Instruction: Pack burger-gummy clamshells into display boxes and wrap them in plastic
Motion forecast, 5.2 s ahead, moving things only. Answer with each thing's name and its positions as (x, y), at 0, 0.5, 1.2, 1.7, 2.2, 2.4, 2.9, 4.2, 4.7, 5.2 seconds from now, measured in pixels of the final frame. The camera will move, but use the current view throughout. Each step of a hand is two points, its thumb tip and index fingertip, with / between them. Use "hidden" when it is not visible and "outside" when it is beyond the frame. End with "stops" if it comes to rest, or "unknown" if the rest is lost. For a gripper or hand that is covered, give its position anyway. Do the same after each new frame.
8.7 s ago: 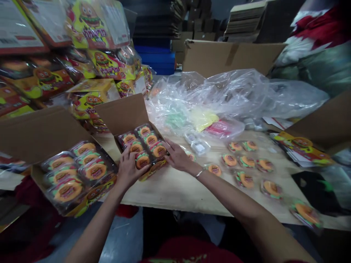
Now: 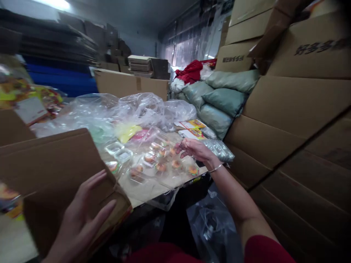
cardboard display box: (69, 194) (66, 203) (86, 215) (78, 217) (65, 206) (68, 206) stops
clear plastic divider tray: (152, 155) (129, 255) (89, 228) (93, 236) (80, 225) (84, 224) stops
burger gummy clamshell: (193, 170) (193, 170) (193, 170) (193, 170) (192, 170) (192, 170) (192, 175) (94, 194) (90, 193) (95, 191)
burger gummy clamshell: (161, 168) (161, 168) (161, 168) (161, 168) (161, 168) (161, 168) (161, 173) (67, 208) hidden hidden
left hand: (114, 199)/(105, 175) (92, 237)/(103, 218) (40, 244)/(42, 212) (69, 230)/(69, 205) (108, 196)/(109, 190) (152, 174)/(150, 173) (168, 173)/(160, 166) (70, 215)/(81, 202) (75, 207)/(83, 193) unknown
right hand: (185, 143)/(187, 148) (145, 200)/(126, 207) (104, 210)/(100, 208) (105, 243)/(103, 226) (184, 163)/(182, 163) (193, 167)/(194, 165) (189, 176)/(190, 168) (91, 207)/(90, 189) (91, 195)/(84, 186) (175, 167)/(177, 165)

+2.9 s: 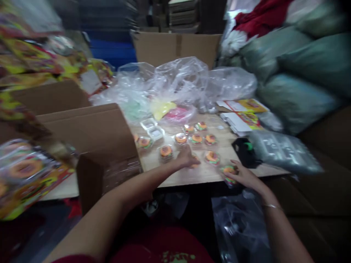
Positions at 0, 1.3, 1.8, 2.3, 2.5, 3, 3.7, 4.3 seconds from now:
burger gummy clamshell: (229, 172) (125, 163) stops
burger gummy clamshell: (190, 159) (111, 167) hidden hidden hidden (94, 171) stops
burger gummy clamshell: (212, 157) (212, 157) (212, 157) (212, 160) (208, 165) (104, 175) hidden hidden
burger gummy clamshell: (166, 152) (166, 152) (166, 152) (166, 152) (166, 152) (166, 152) (165, 159) (106, 173)
left hand: (199, 162)/(190, 151) (112, 174)/(119, 165) (114, 169)/(121, 158) unknown
right hand: (226, 173)/(229, 162) (126, 172)/(125, 157) (125, 163)/(120, 154) (209, 157)/(213, 155) (201, 170)/(208, 160) (127, 173)/(128, 158) (159, 165)/(164, 154) (152, 154)/(151, 151)

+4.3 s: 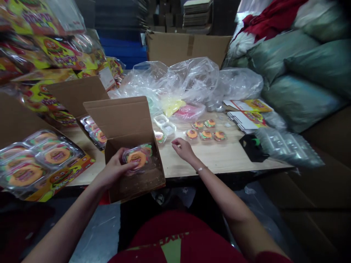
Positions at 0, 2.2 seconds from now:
burger gummy clamshell: (136, 159) (146, 167)
burger gummy clamshell: (159, 137) (126, 187)
burger gummy clamshell: (192, 134) (183, 154)
left hand: (142, 162)/(136, 155) (134, 181)/(135, 168)
right hand: (171, 145)/(169, 143) (178, 163)/(181, 144)

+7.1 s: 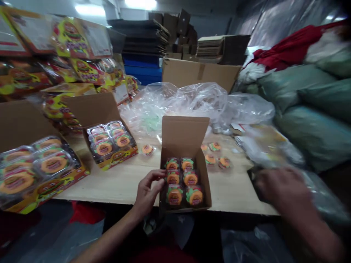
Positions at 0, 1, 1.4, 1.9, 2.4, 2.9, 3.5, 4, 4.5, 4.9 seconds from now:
cardboard display box: (184, 174) (182, 175) (182, 175) (183, 176) (165, 168) stops
clear plastic divider tray: (266, 150) (184, 188) (177, 190) (183, 185) (168, 173) (165, 172) (164, 171) (164, 181) (167, 181) (166, 172)
burger gummy clamshell: (210, 159) (210, 159) (210, 159) (210, 159) (210, 159) (210, 159) (210, 159) (213, 158) (208, 171) (176, 208)
left hand: (161, 178)/(163, 176) (174, 229)/(175, 211) (154, 187)/(151, 174) (167, 174)/(163, 158) (179, 199)/(178, 171) (178, 192)/(178, 173) (176, 186)/(178, 171) (171, 203)/(174, 183) (171, 206)/(175, 182) (171, 198)/(173, 180)
right hand: (259, 180)/(259, 183) (212, 184)/(210, 178) (205, 187)/(206, 171) (207, 170)/(206, 159) (187, 168)/(185, 160) (174, 162)/(171, 163) (184, 189)/(182, 189) (212, 163)/(208, 163) (203, 175)/(208, 165) (180, 230)/(172, 198)

